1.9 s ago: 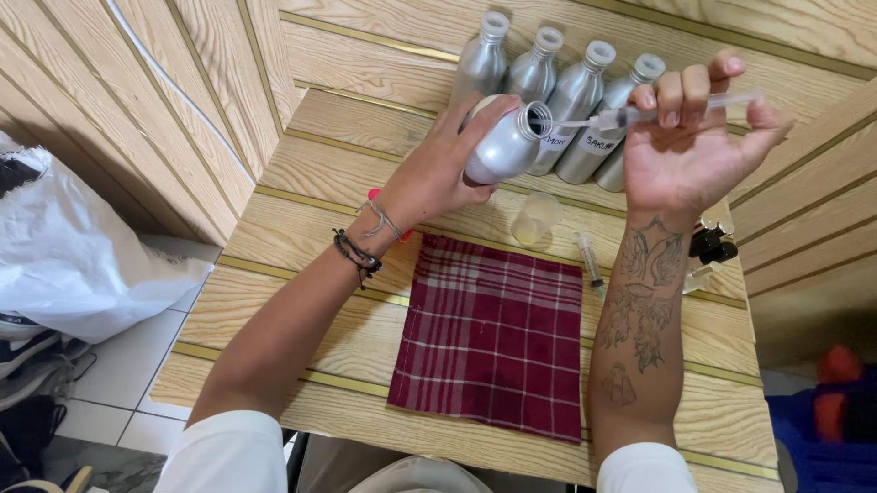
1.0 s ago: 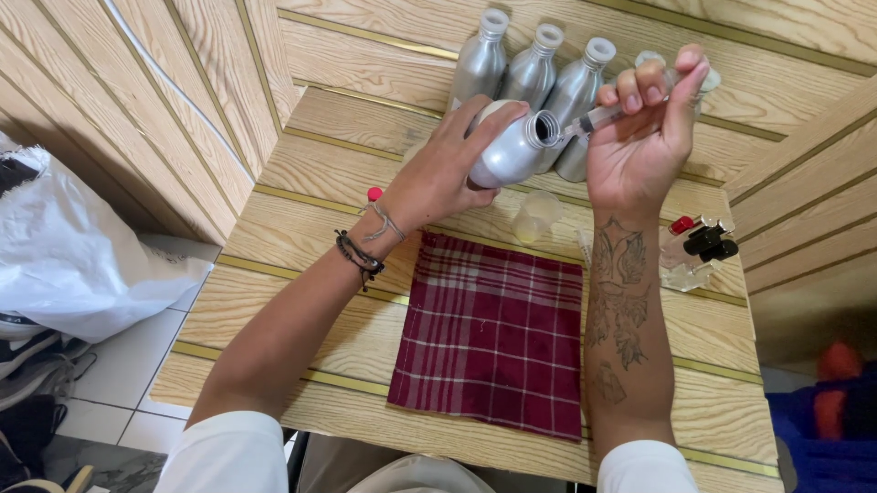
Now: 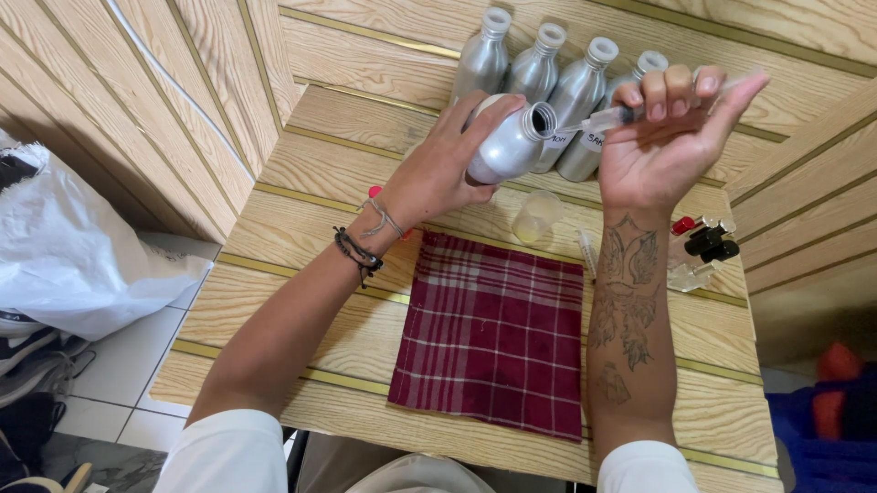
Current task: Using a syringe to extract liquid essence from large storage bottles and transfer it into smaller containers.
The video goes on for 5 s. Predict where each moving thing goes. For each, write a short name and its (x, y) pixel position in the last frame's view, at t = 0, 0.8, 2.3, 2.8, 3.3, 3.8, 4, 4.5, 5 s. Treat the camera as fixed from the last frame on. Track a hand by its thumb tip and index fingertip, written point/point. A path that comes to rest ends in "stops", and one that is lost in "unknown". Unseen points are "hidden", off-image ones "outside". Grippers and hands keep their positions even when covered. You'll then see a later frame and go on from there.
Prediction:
large clear syringe with tube: (658, 105) (660, 106) (664, 99) (663, 104) (663, 105) (645, 100) (636, 100) (645, 109) (653, 117)
right hand: (763, 89)/(698, 98) (749, 96)/(716, 76) (745, 77)/(734, 55) (754, 82)/(742, 58) (754, 90)/(718, 70) (711, 84)/(704, 57) (699, 79)/(690, 71) (725, 81)/(702, 75) (758, 90)/(691, 108)

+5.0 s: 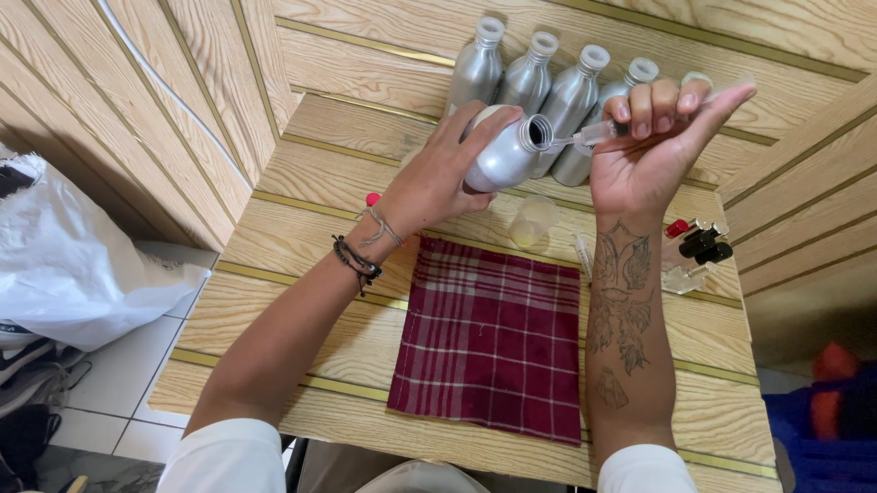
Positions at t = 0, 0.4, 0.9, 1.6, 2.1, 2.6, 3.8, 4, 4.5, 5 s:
large clear syringe with tube: (644, 122) (649, 120) (649, 123) (634, 106) (646, 117) (658, 121) (614, 103) (597, 110) (600, 116) (602, 124)
right hand: (745, 95)/(680, 113) (762, 103)/(683, 120) (759, 114)/(687, 134) (696, 86)/(687, 81) (733, 91)/(698, 90) (763, 102)/(692, 121) (678, 82)/(662, 75) (656, 85)/(643, 75) (660, 89)/(633, 95) (688, 97)/(633, 115)

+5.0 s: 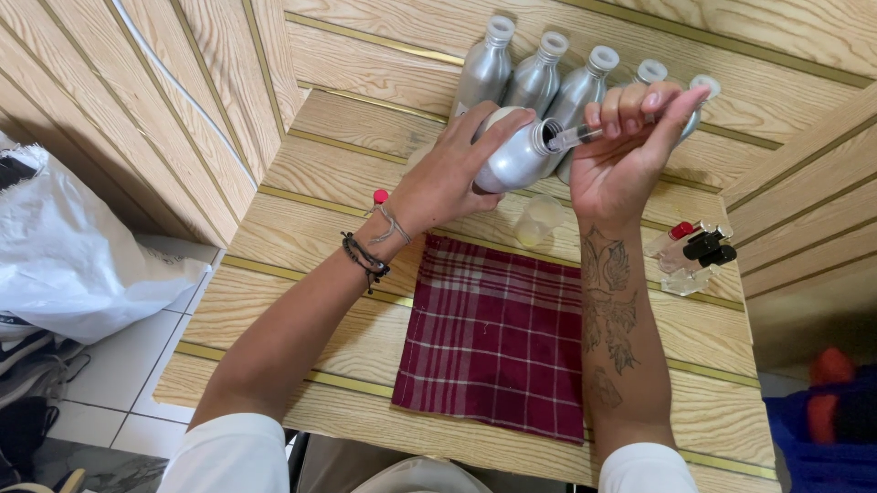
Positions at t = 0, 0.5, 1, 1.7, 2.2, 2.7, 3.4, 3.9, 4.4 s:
large clear syringe with tube: (614, 125) (627, 126) (632, 121) (631, 108) (640, 105) (651, 99) (653, 104) (655, 118) (644, 109)
right hand: (701, 99)/(645, 116) (728, 112)/(650, 138) (739, 110)/(668, 121) (716, 107)/(686, 76) (704, 86)/(681, 63) (715, 75)/(685, 73) (737, 87)/(706, 81) (762, 102)/(709, 84) (700, 108)/(694, 89)

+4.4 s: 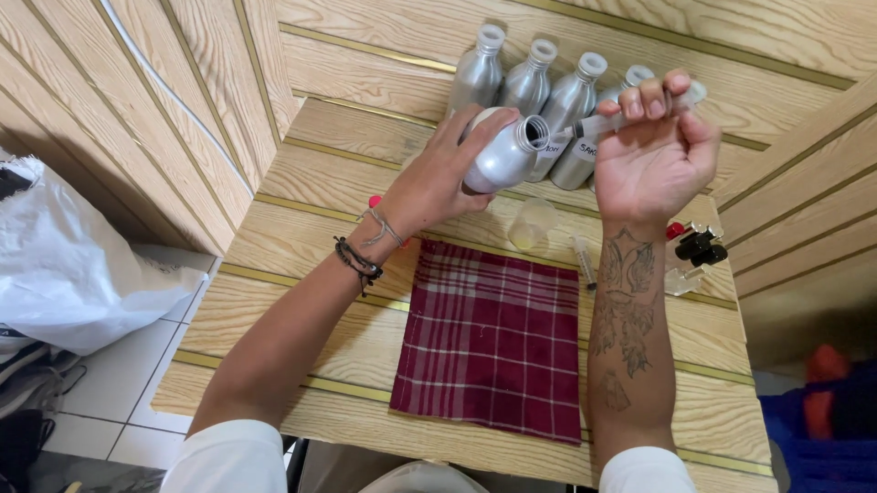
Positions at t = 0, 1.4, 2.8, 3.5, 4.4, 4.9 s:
large clear syringe with tube: (632, 115) (622, 122) (620, 131) (632, 128) (630, 125) (629, 116)
right hand: (686, 113)/(679, 95) (693, 97)/(667, 96) (708, 111)/(641, 127) (733, 117)/(664, 96) (730, 114)/(666, 92) (721, 105)/(669, 83)

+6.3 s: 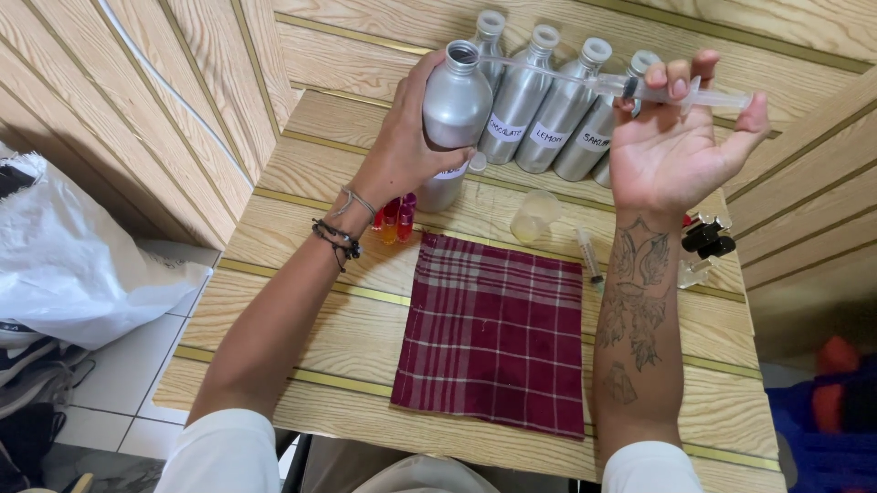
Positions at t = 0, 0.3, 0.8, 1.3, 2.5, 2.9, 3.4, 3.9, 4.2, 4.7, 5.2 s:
large clear syringe with tube: (665, 92) (678, 91) (737, 97) (779, 120) (720, 142) (721, 144) (702, 146) (699, 146) (703, 146) (700, 146) (690, 149)
left hand: (476, 154)/(443, 55) (476, 154)/(444, 54) (475, 158)/(443, 50) (480, 162)/(443, 50) (538, 219)/(548, 177) (531, 249)/(520, 199) (533, 239)/(529, 196) (522, 240)/(520, 195) (524, 239)/(528, 197) stops
right hand: (757, 99)/(710, 64) (774, 104)/(730, 66) (846, 115)/(795, 73) outside/(849, 111) (834, 129)/(760, 144) (823, 130)/(758, 131) (796, 126)/(742, 128) (795, 128)/(743, 126) (798, 127)/(748, 124) (793, 131)/(747, 123) (750, 127)/(745, 118)

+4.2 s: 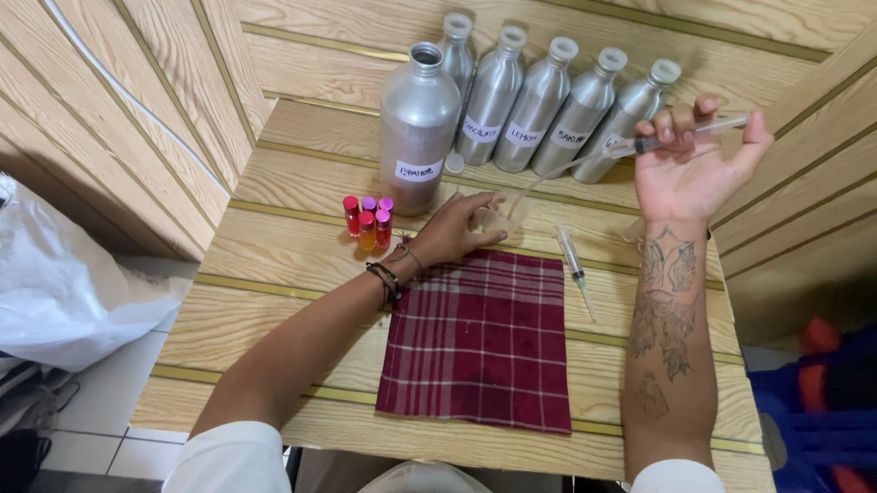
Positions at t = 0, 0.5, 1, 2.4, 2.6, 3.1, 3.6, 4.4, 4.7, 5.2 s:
large clear syringe with tube: (669, 138) (667, 139) (658, 142) (616, 140) (618, 142) (619, 149) (626, 149) (632, 152) (636, 151) (631, 138)
right hand: (757, 117)/(710, 115) (753, 121)/(709, 114) (714, 118)/(708, 110) (670, 114)/(642, 122) (674, 115)/(642, 126) (688, 117)/(639, 137) (700, 125)/(640, 158) (730, 127)/(649, 138) (694, 123)/(669, 119) (679, 112)/(663, 119)

